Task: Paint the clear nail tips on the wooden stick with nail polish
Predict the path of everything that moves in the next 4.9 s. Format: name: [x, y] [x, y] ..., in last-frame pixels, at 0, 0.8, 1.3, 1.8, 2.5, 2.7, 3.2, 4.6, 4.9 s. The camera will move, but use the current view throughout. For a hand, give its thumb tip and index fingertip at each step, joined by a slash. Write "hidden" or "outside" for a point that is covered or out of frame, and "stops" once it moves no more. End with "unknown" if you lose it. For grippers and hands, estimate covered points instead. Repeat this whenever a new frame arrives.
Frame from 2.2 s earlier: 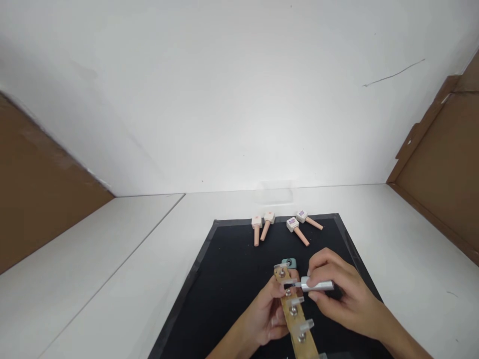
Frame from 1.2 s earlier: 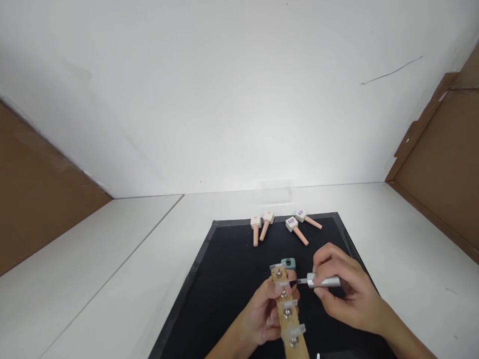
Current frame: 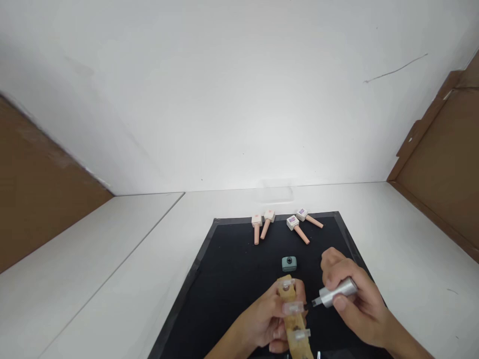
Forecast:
wooden stick with clear nail tips: [297, 336] [295, 329] [297, 326] [299, 327] [304, 334] [304, 337] [307, 335] [311, 339] [311, 339]
silver nail polish brush cap: [334, 293] [328, 309] [324, 311] [326, 311] [330, 301] [325, 300] [331, 288] [324, 293] [326, 292]
left hand: [292, 309]/[293, 309] [292, 301]/[291, 303] [294, 300]/[293, 302] [297, 303]/[296, 300] [304, 314]/[298, 311] [306, 318]/[300, 312] [309, 327]/[302, 314] [316, 339]/[303, 323] [316, 339]/[303, 321]
right hand: [335, 299]/[327, 298] [324, 312]/[321, 314] [323, 319]/[318, 317] [323, 319]/[317, 317] [333, 308]/[327, 308] [330, 298]/[326, 302] [326, 287]/[326, 297] [313, 282]/[322, 294] [315, 282]/[323, 294]

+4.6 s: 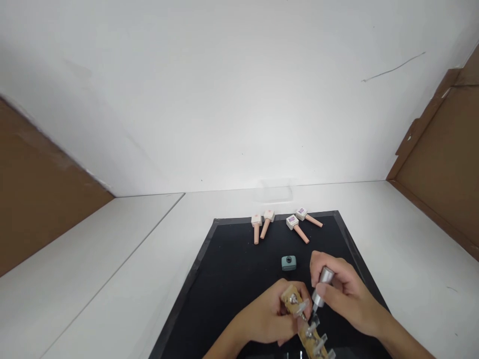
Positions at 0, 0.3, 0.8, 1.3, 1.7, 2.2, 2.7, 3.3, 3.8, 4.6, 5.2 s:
wooden stick with clear nail tips: [309, 336] [309, 336] [310, 335] [310, 335] [309, 335] [305, 330] [320, 316] [322, 313] [324, 312] [314, 313] [314, 313]
silver nail polish brush cap: [321, 290] [323, 290] [326, 284] [324, 288] [321, 297] [329, 279] [336, 240] [335, 239] [337, 242] [325, 245] [308, 257]
left hand: [313, 336]/[301, 321] [314, 336]/[301, 318] [310, 333]/[300, 322] [304, 334]/[299, 322] [316, 334]/[299, 318] [307, 323]/[297, 314] [324, 318]/[317, 304] [326, 334]/[310, 303] [317, 324]/[302, 301] [277, 284]/[279, 271] [291, 273]/[294, 269]
right hand: [311, 279]/[320, 291] [312, 279]/[321, 291] [312, 278]/[324, 290] [313, 280]/[321, 291] [312, 289]/[322, 299] [317, 275]/[325, 287] [331, 234]/[333, 241] [332, 233]/[332, 238] [335, 237]/[334, 242] [320, 240]/[322, 246] [305, 260]/[301, 260]

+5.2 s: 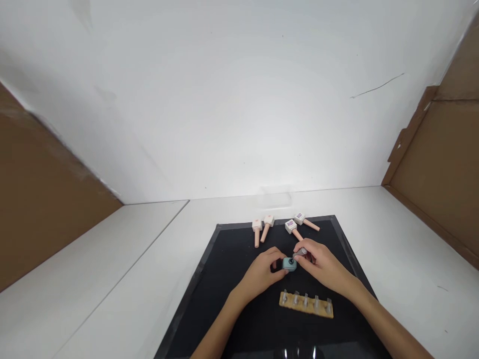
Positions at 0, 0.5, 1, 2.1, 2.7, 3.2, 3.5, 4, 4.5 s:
wooden stick with clear nail tips: [306, 304] [306, 304] [306, 304] [306, 304] [306, 299] [299, 270] [298, 273] [290, 279] [285, 290]
silver nail polish brush cap: [300, 253] [300, 256] [304, 249] [310, 242] [312, 237] [309, 238] [308, 242] [303, 245] [305, 269]
left hand: [286, 270]/[289, 266] [287, 271]/[290, 267] [285, 272]/[288, 267] [276, 315]/[283, 286] [288, 301]/[289, 291] [280, 277]/[270, 267] [289, 277]/[283, 267] [291, 278]/[286, 279] [286, 287]/[283, 287]
right hand: [297, 256]/[293, 257] [296, 259]/[293, 260] [300, 249]/[299, 251] [305, 240]/[305, 243] [309, 234]/[309, 235] [311, 231]/[314, 243] [310, 234]/[313, 250] [307, 237]/[309, 248] [305, 269]/[301, 275]

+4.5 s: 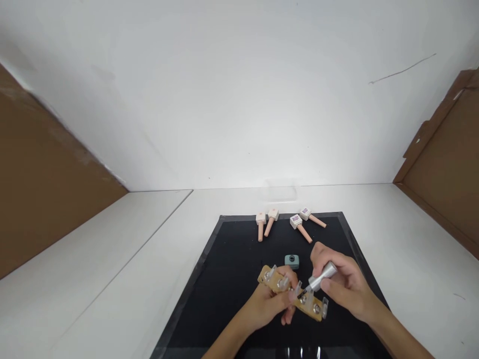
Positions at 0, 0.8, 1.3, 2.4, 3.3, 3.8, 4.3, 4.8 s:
wooden stick with clear nail tips: [293, 294] [293, 296] [293, 299] [292, 303] [296, 304] [288, 295] [290, 296] [287, 299]
silver nail polish brush cap: [321, 278] [314, 277] [314, 275] [325, 265] [316, 277] [311, 268] [306, 272] [312, 265]
left hand: [294, 293]/[290, 291] [294, 296]/[290, 295] [295, 299]/[290, 295] [298, 308]/[292, 307] [307, 310]/[298, 309] [286, 285]/[287, 290] [288, 285]/[291, 289] [283, 289]/[287, 292]
right hand: [321, 279]/[316, 285] [314, 278]/[311, 285] [314, 276]/[312, 282] [323, 264]/[320, 271] [312, 275]/[313, 283] [317, 266]/[305, 267] [310, 272]/[299, 273] [315, 264]/[305, 268]

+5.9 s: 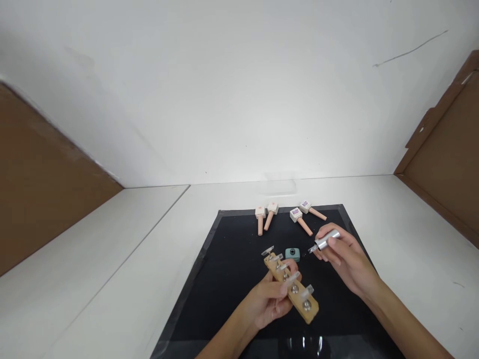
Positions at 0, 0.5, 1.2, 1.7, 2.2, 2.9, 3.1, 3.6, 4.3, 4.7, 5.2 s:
wooden stick with clear nail tips: [289, 285] [290, 284] [295, 297] [296, 298] [294, 299] [295, 299] [295, 300] [295, 305] [296, 299] [296, 301] [294, 303]
silver nail polish brush cap: [323, 241] [322, 246] [320, 275] [319, 278] [326, 269] [322, 278] [323, 276] [327, 270] [324, 287] [325, 282] [329, 274]
left hand: [288, 290]/[289, 278] [294, 292]/[294, 283] [307, 307]/[308, 298] [308, 311]/[309, 297] [308, 313]/[308, 301] [308, 314]/[309, 300] [307, 315]/[309, 302] [313, 322]/[307, 310] [307, 310]/[308, 308] [308, 314]/[308, 311] [305, 317]/[308, 311]
right hand: [327, 234]/[319, 240] [322, 236]/[317, 245] [316, 272]/[318, 281] [313, 276]/[316, 285] [321, 272]/[323, 280] [317, 282]/[319, 290] [317, 279]/[321, 289] [321, 271]/[326, 280] [316, 295]/[324, 304] [315, 289]/[324, 295] [316, 278]/[324, 285]

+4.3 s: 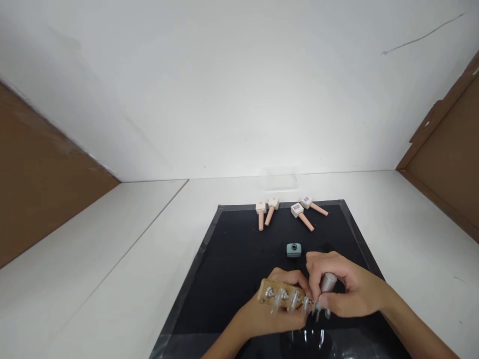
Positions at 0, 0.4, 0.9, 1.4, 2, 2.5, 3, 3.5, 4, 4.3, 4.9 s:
wooden stick with clear nail tips: [295, 298] [295, 300] [293, 302] [293, 302] [284, 287] [284, 289] [282, 294] [284, 298] [288, 296] stops
silver nail polish brush cap: [325, 290] [326, 284] [330, 277] [325, 279] [321, 282] [321, 280] [327, 272] [322, 268] [321, 278] [326, 277] [323, 287]
left hand: [307, 310]/[307, 308] [307, 314]/[307, 311] [304, 316]/[307, 310] [304, 316]/[305, 310] [305, 303]/[296, 292] [304, 306]/[295, 294] [304, 310]/[293, 298] [308, 315]/[295, 304] [313, 320]/[300, 303] [308, 321]/[302, 306] [307, 316]/[306, 302]
right hand: [316, 299]/[325, 308] [315, 291]/[324, 298] [317, 281]/[325, 287] [314, 282]/[322, 289] [318, 290]/[311, 294] [316, 284]/[312, 289] [322, 274]/[317, 282] [315, 265]/[316, 275] [307, 275]/[315, 284] [313, 275]/[322, 285] [309, 286]/[320, 292]

